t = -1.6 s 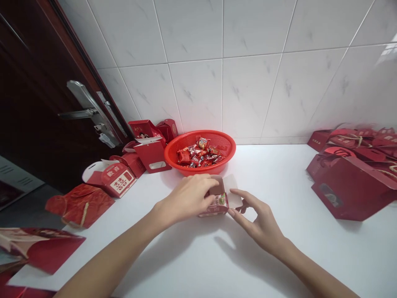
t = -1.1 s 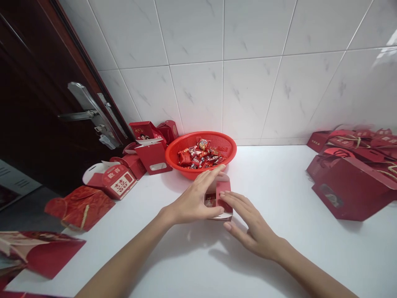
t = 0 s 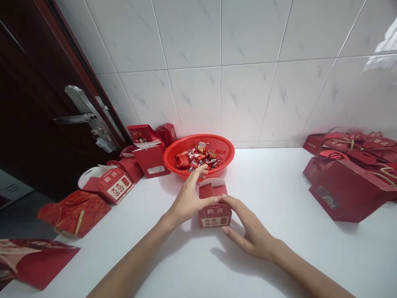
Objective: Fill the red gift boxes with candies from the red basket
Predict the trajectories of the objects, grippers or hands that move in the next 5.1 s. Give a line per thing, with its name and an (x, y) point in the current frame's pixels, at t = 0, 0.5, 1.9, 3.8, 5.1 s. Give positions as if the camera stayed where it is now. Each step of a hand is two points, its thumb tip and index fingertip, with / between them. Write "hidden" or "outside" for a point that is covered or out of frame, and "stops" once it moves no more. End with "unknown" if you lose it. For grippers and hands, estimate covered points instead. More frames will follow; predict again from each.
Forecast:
small red gift box with double-happiness print: (215, 208) (214, 208) (234, 215) hidden hidden
tall red gift box with oval window: (151, 160) (151, 160) (151, 160) (151, 160) (130, 161)
left hand: (219, 196)/(207, 165) (212, 194)/(210, 178) (226, 217)/(231, 196) (157, 204)/(162, 200) (113, 144)/(119, 136)
right hand: (225, 227)/(222, 198) (227, 223)/(220, 200) (231, 228)/(231, 201) (281, 196)/(275, 193) (232, 230)/(223, 230)

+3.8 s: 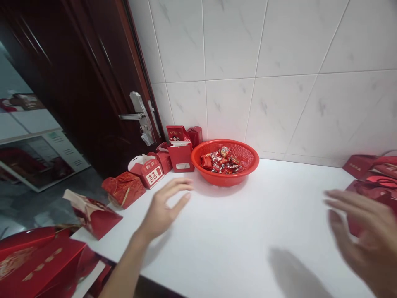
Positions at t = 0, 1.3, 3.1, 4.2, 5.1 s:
tall red gift box with oval window: (181, 157) (170, 153) (233, 214) (234, 212) (234, 210)
left hand: (188, 193)/(192, 191) (161, 139)/(165, 133) (226, 177)/(235, 167) (230, 151)/(225, 153) (238, 156)/(234, 158)
right hand: (310, 212)/(304, 206) (250, 235)/(241, 233) (257, 214)/(248, 203) (255, 212)/(244, 204) unknown

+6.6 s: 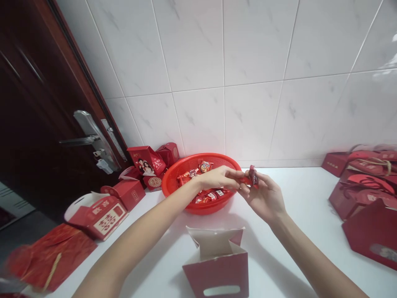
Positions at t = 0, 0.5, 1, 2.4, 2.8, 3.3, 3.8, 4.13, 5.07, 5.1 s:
handful of red-wrapped candies: (251, 178) (239, 179) (237, 184) (236, 189) (236, 189) (234, 190) (234, 191) (234, 191) (226, 184) (226, 184)
pale pink candy packet: hidden hidden hidden (197, 177) (205, 170) (205, 179) stops
left hand: (244, 188)/(249, 188) (240, 171)/(227, 184) (191, 187)/(190, 185) (193, 182)/(195, 170) (199, 166)/(199, 161) unknown
right hand: (253, 171)/(250, 173) (240, 174)/(238, 176) (239, 175)/(236, 177) (234, 180)/(235, 179) (234, 180)/(234, 180) (231, 183)/(232, 178) (229, 188)/(229, 177) (229, 187)/(229, 177) (222, 172)/(223, 166) (221, 171)/(222, 167)

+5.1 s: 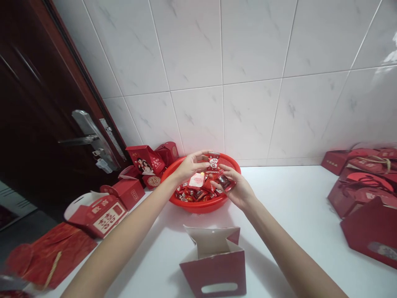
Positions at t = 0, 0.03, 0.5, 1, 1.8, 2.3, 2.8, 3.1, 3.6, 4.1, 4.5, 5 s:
left hand: (212, 165)/(214, 153) (213, 166)/(215, 155) (199, 179)/(199, 178) (195, 191)/(197, 184) (187, 200)/(190, 194) (198, 181)/(194, 180) (197, 177)/(192, 178) (192, 181)/(190, 176) (201, 179)/(203, 177) (180, 187)/(189, 182) (195, 178)/(187, 180) (202, 162)/(204, 165)

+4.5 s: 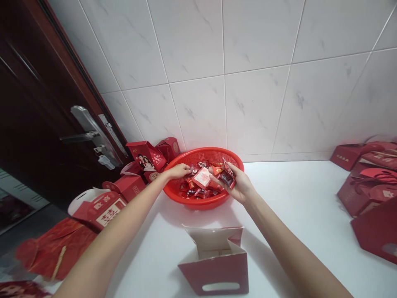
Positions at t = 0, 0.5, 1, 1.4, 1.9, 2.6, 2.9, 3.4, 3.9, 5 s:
tall red gift box with oval window: (215, 264) (215, 264) (215, 264) (215, 264) (215, 264) (230, 264) (228, 265) (228, 263) (229, 261) (225, 245)
handful of red-wrapped candies: (226, 175) (225, 175) (219, 179) (217, 178) (228, 170) (221, 225) (225, 233) (222, 234) (224, 212) hidden
left hand: (196, 174)/(188, 177) (203, 158)/(204, 161) (204, 175)/(210, 169) (210, 172)/(209, 162) (191, 212)/(189, 218) (213, 255)/(211, 240) (210, 266)/(212, 245) (212, 264)/(216, 244) (211, 258)/(215, 237) (209, 239)/(224, 217)
right hand: (226, 163)/(219, 162) (224, 163)/(217, 162) (210, 173)/(213, 169) (210, 169)/(209, 170) (226, 159)/(220, 159) (213, 241)/(209, 226) (225, 253)/(215, 249) (218, 251)/(223, 248) (211, 224)/(222, 222) (240, 234)/(229, 204)

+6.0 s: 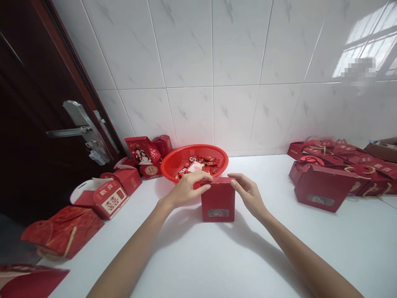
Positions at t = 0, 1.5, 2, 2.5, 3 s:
tall red gift box with oval window: (218, 200) (219, 198) (220, 199) (265, 192) (345, 205)
left hand: (210, 186)/(212, 184) (212, 182)/(211, 182) (214, 183)/(215, 182) (212, 181)/(213, 178) (206, 177)/(205, 176)
right hand: (231, 179)/(226, 177) (226, 183)/(224, 183) (230, 182)/(226, 186) (282, 178)/(279, 177) (382, 186)/(379, 191)

